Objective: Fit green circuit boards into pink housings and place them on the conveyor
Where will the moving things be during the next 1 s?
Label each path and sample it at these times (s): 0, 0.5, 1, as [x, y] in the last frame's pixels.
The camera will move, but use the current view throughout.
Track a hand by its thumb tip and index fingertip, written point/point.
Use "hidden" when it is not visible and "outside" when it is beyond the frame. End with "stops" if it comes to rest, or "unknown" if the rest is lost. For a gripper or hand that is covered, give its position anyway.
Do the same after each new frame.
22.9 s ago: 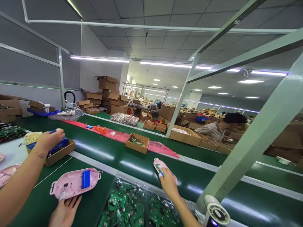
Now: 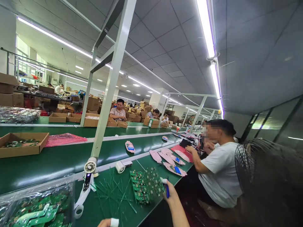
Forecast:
blue-handled cutters: [167, 189] [146, 186] [149, 185]
green circuit board panel: [153, 182] [138, 189] [138, 188]
right hand: [159, 174]/[157, 174] [143, 184]/[144, 183] [143, 184]/[145, 183]

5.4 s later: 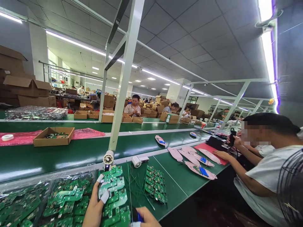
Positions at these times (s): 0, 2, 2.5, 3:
blue-handled cutters: [140, 218] [98, 205] hidden hidden
green circuit board panel: [115, 197] [72, 196] [61, 201] [64, 196]
right hand: [129, 226]/[127, 220] [93, 190]/[93, 194] [77, 191]/[79, 192] [75, 182]/[77, 189]

